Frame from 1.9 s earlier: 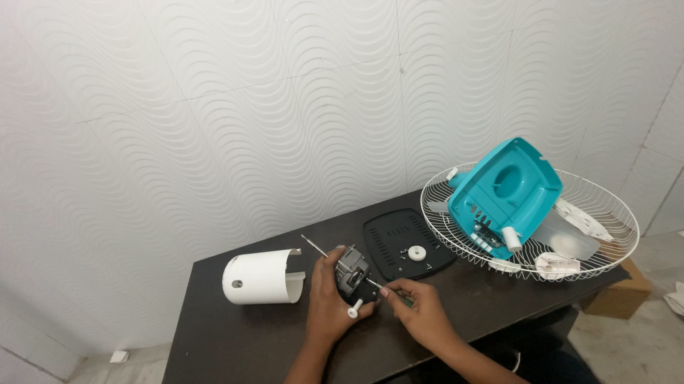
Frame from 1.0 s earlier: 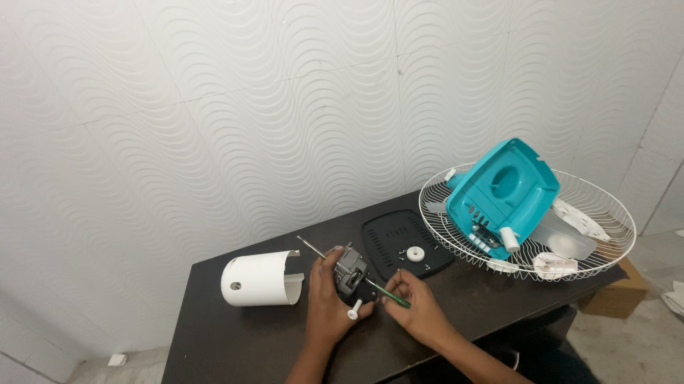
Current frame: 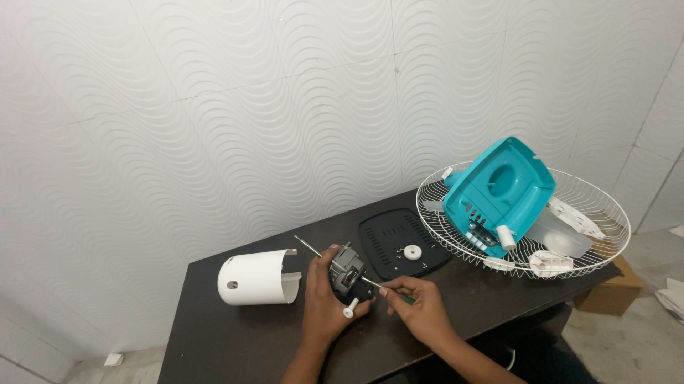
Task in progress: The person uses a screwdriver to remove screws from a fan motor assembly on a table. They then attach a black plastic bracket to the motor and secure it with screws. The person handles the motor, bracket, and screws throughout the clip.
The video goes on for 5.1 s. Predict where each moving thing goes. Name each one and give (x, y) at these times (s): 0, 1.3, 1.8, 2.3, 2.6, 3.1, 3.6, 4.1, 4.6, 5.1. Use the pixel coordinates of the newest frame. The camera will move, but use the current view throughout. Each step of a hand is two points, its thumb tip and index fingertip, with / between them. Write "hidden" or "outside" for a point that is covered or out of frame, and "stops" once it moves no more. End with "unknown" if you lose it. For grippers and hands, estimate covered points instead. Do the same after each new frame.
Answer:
green-handled screwdriver: (389, 290) (386, 291) (388, 292) (386, 289) (387, 290) (389, 290) (405, 277) (401, 285) (387, 239) (429, 228)
left hand: (369, 300)/(335, 245) (371, 302)/(338, 247) (368, 298)/(332, 245) (370, 298)/(337, 246) (371, 299)/(334, 246) (370, 302)/(340, 246) (386, 305)/(343, 246) (366, 292)/(327, 242) (320, 272)/(345, 252) (337, 276)/(332, 244)
right hand: (384, 291)/(380, 291) (386, 286)/(383, 303) (380, 292)/(379, 292) (384, 288)/(379, 300) (378, 292)/(378, 293) (382, 287)/(378, 298) (411, 273)/(397, 288) (397, 290)/(390, 276) (362, 295)/(376, 236) (421, 236)/(415, 214)

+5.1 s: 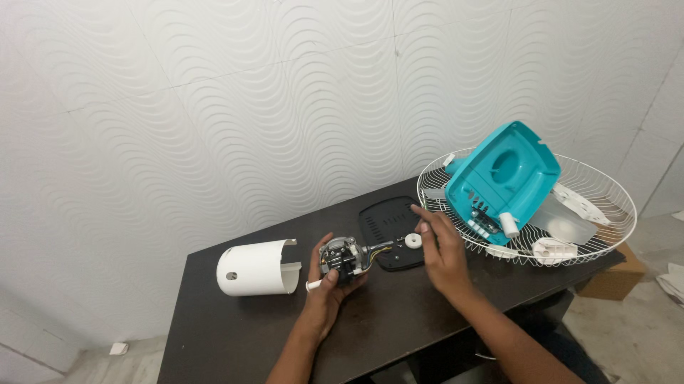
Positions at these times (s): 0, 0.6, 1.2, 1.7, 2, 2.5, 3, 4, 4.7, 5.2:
green-handled screwdriver: (427, 219) (416, 250) (432, 243) stops
round white perforated motor cover: (581, 205) (581, 205) (581, 205) (581, 205) (581, 205) (581, 205) (581, 205) (581, 205) (604, 173) (408, 235)
left hand: (335, 268)/(330, 236) (356, 273)/(316, 239) (376, 291)/(326, 237) (382, 297)/(328, 237) (370, 300)/(328, 239) (359, 308)/(343, 261) (354, 278)/(365, 251) (364, 257)/(341, 246) (363, 268)/(336, 250) (335, 258)/(318, 247)
right hand: (420, 227)/(413, 205) (413, 268)/(411, 250) (430, 252)/(428, 240) (428, 260)/(430, 244) (427, 259)/(431, 246) (426, 260)/(431, 246) (426, 261)/(431, 246) (516, 204)/(521, 193) (598, 182)/(610, 184) (433, 240)/(430, 216)

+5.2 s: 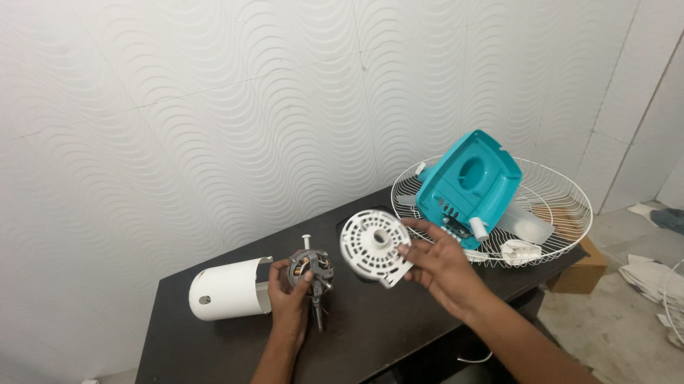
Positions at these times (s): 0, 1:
grey metal fan motor: (311, 271) (303, 284)
round white perforated motor cover: (376, 245) (318, 275)
right hand: (402, 248)/(399, 224) (306, 319)/(325, 255)

